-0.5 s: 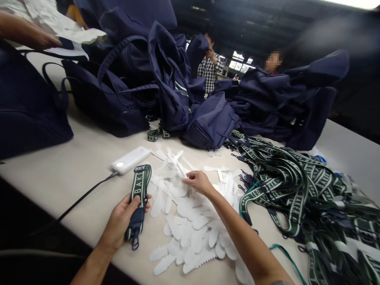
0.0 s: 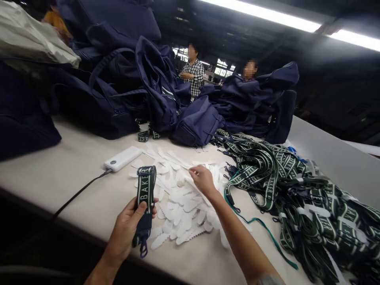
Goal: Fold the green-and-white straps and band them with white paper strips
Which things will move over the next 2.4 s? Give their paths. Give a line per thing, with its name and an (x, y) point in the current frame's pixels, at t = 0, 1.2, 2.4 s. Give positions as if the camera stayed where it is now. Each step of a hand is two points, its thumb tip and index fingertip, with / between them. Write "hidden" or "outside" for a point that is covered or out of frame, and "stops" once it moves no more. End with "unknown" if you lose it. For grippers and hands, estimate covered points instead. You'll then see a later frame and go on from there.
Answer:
folded green-and-white strap: (144, 206) hidden (182, 213)
white paper strip: (185, 167) hidden (198, 218)
right hand: (191, 172)/(189, 172) (189, 223)/(184, 225) (201, 228)/(196, 210)

